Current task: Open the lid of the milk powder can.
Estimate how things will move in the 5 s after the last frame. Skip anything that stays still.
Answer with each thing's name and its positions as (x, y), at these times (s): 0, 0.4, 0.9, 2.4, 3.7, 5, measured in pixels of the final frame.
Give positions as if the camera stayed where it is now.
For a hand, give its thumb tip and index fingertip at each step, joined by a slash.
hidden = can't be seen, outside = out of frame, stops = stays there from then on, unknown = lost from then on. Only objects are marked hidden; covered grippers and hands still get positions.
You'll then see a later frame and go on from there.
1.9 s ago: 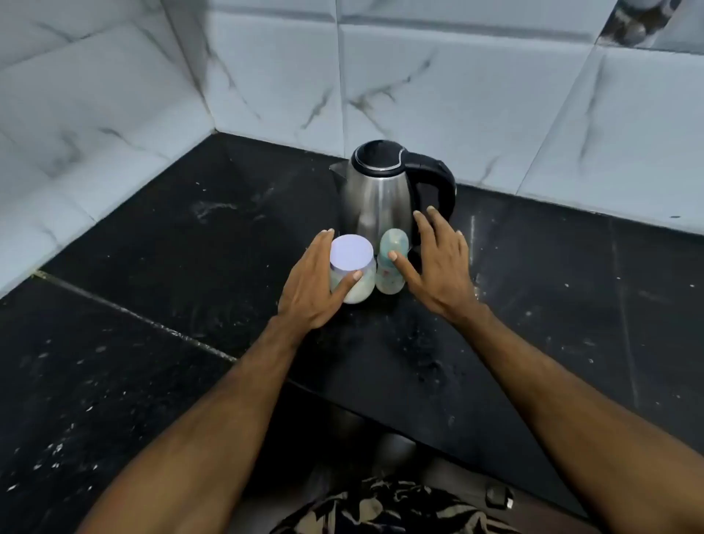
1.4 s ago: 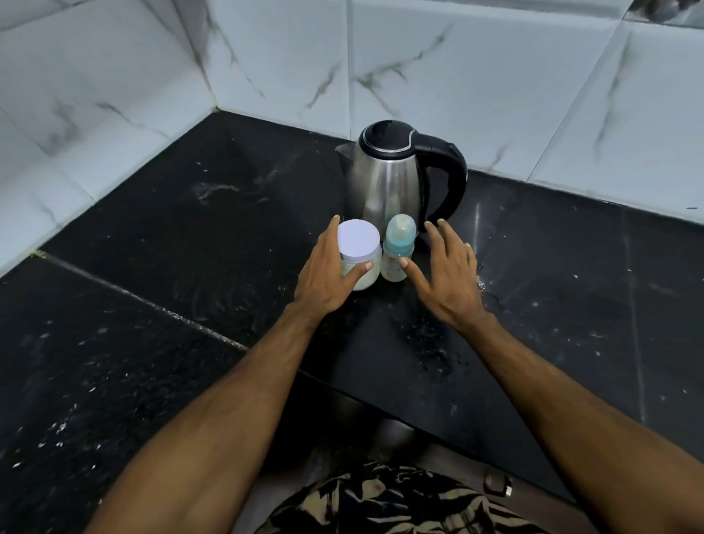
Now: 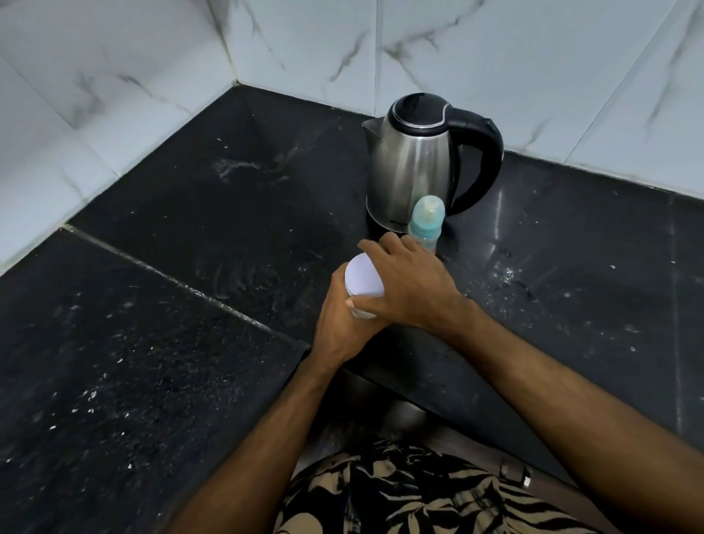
left hand: (398, 309)/(361, 262) (396, 319)/(369, 257) (391, 322)/(369, 275) (386, 322)/(365, 267) (392, 323)/(369, 265) (386, 313)/(375, 261)
right hand: (350, 299)/(360, 237) (349, 301)/(363, 255) (370, 311)/(342, 262) (360, 309)/(348, 246) (353, 299)/(358, 236) (359, 309)/(342, 247)

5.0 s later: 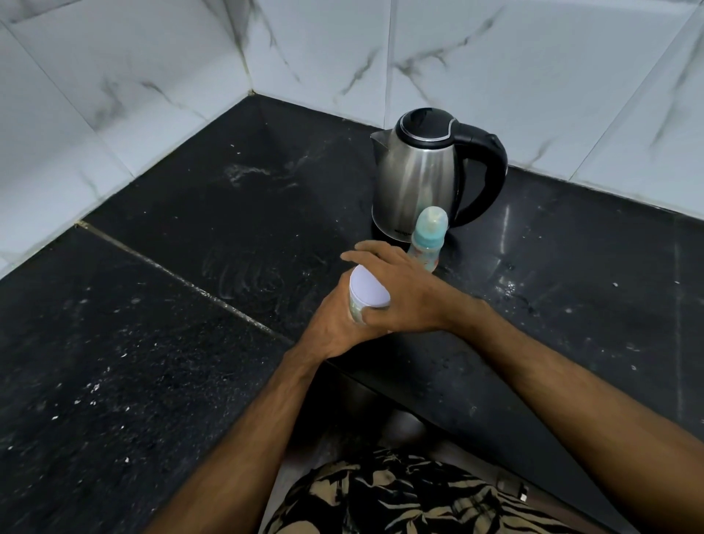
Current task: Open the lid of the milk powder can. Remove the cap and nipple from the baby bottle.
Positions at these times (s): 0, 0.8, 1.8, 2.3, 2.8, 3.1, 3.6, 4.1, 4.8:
clear jar of milk powder: (361, 310) (360, 293) stops
round lavender lid: (371, 286) (408, 290) (400, 351) (413, 343) stops
clear baby bottle: (425, 255) (425, 255) (425, 255) (425, 255) (449, 265) (468, 290) (474, 295) stops
clear dome bottle cap: (432, 221) (432, 221) (432, 221) (432, 221) (458, 230) (477, 257) (488, 268) (487, 268) (599, 277)
bottle nipple with teal ring: (429, 237) (429, 237) (429, 237) (429, 237) (453, 243) (473, 269) (480, 280) (475, 281) (474, 278)
left hand: (386, 320)/(377, 269) (376, 322)/(356, 265) (381, 319)/(349, 262) (402, 256)/(370, 206) (439, 260)/(436, 209) (480, 291)/(463, 244) (488, 300)/(483, 265) (493, 300)/(480, 266) (492, 304)/(480, 271)
right hand: (359, 314)/(346, 253) (393, 315)/(418, 274) (395, 360)/(404, 319) (422, 240)/(445, 203) (441, 250)/(454, 217) (463, 277)/(473, 242) (464, 283)/(482, 249) (467, 281)/(484, 248) (576, 280)/(606, 262)

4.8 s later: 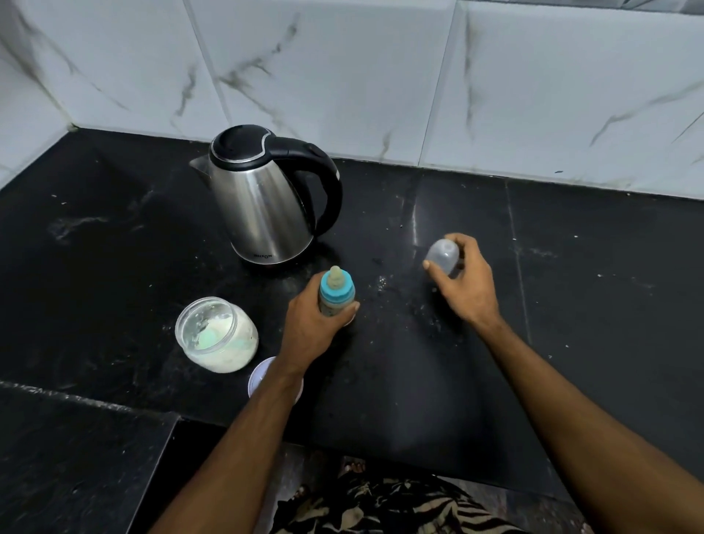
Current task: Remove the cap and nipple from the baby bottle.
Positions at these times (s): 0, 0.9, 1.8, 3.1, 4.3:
clear dome bottle cap: (442, 257) (448, 285) stops
right hand: (424, 264)/(445, 241) (312, 305)/(330, 255) (316, 299)/(341, 256) (324, 301)/(331, 253) (320, 299)/(332, 252)

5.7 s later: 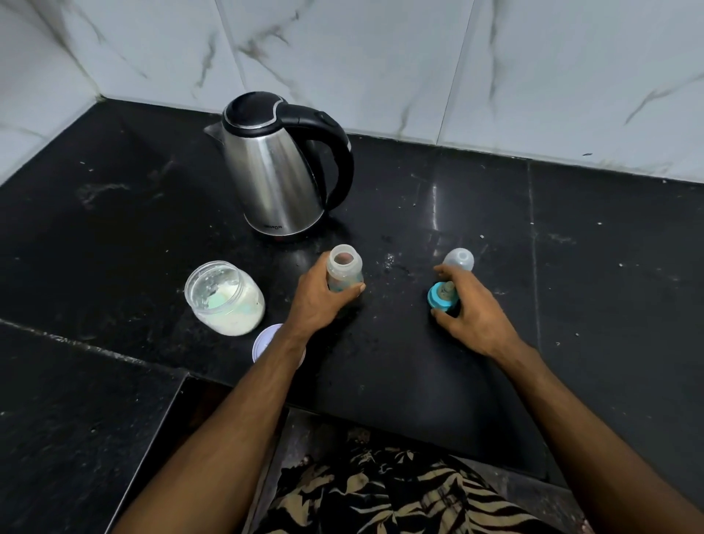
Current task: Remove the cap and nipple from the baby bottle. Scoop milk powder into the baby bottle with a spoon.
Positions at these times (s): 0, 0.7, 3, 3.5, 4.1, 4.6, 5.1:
clear jar of milk powder: (225, 299) (225, 299) (224, 315) (219, 316) (222, 307) (224, 302) (225, 301)
clear baby bottle: (345, 274) (329, 274) stops
left hand: (362, 288)/(346, 261) (329, 311)/(305, 279) (258, 332)/(207, 286) (257, 332)/(205, 287) (254, 328)/(204, 281) (251, 323)/(204, 276) (250, 322)/(205, 275)
right hand: (436, 314)/(437, 269) (370, 301)/(374, 272) unknown

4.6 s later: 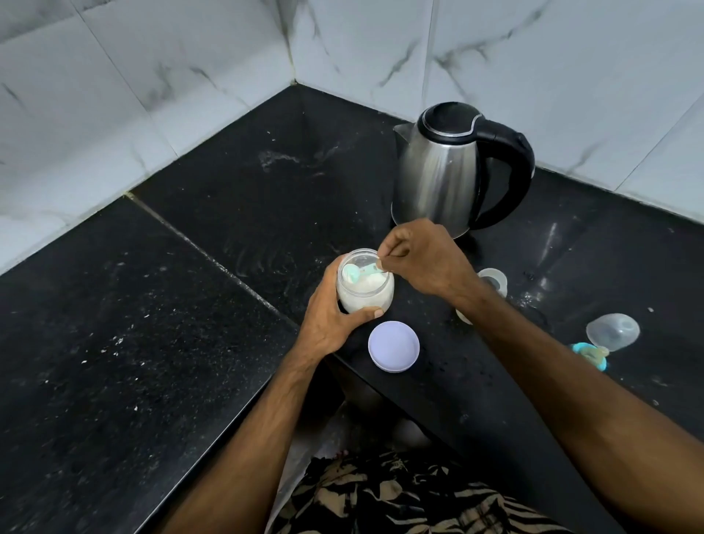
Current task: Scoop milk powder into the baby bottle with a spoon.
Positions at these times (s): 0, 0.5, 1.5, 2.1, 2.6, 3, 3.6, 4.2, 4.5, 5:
small mint green scoop: (357, 271) (362, 271) (376, 259) (366, 263) (360, 271) (356, 276) (368, 264) (361, 274) (357, 280) (365, 268)
right hand: (383, 260)/(380, 262) (385, 258)/(385, 251) (401, 243)/(403, 239) (387, 250)/(381, 253) (351, 270)/(349, 259) (366, 270)/(358, 268) (393, 250)/(393, 247) (354, 272)/(350, 264) (362, 279)/(356, 278) (386, 250)/(391, 249)

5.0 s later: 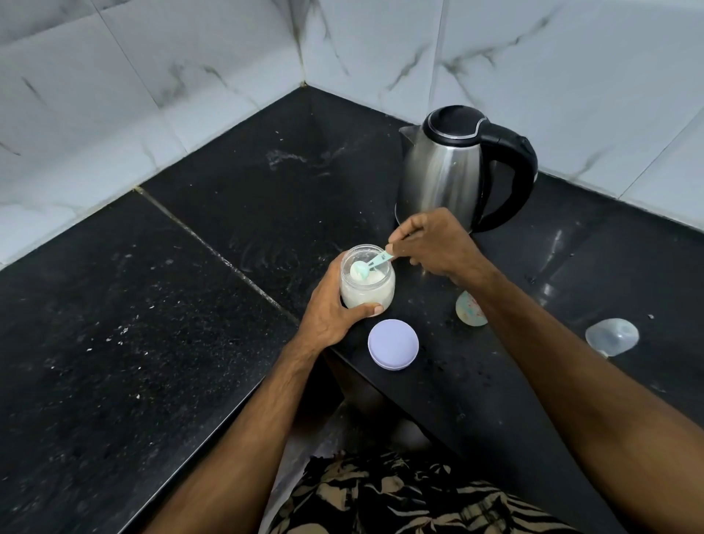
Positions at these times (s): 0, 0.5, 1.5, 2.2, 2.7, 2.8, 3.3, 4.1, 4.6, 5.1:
clear baby bottle: (474, 306) (474, 306) (474, 306) (474, 306) (474, 306) (474, 306) (493, 298) stops
small mint green scoop: (367, 265) (372, 262) (370, 263) (455, 232) (509, 258) (514, 261) (509, 278) (493, 279) (498, 278) (507, 275)
left hand: (381, 310)/(356, 254) (385, 309)/(357, 254) (385, 311)/(358, 253) (451, 277)/(415, 214) (500, 316)/(466, 263) (503, 316)/(471, 263) (498, 312)/(477, 277) (500, 311)/(485, 279) stops
right hand: (388, 248)/(393, 247) (392, 246)/(394, 246) (396, 246)/(399, 246) (484, 224)/(490, 222) (546, 253)/(550, 252) (551, 256)/(556, 255) (541, 268)/(546, 267) (505, 282)/(500, 276) (510, 276)/(506, 272) (530, 259)/(529, 258)

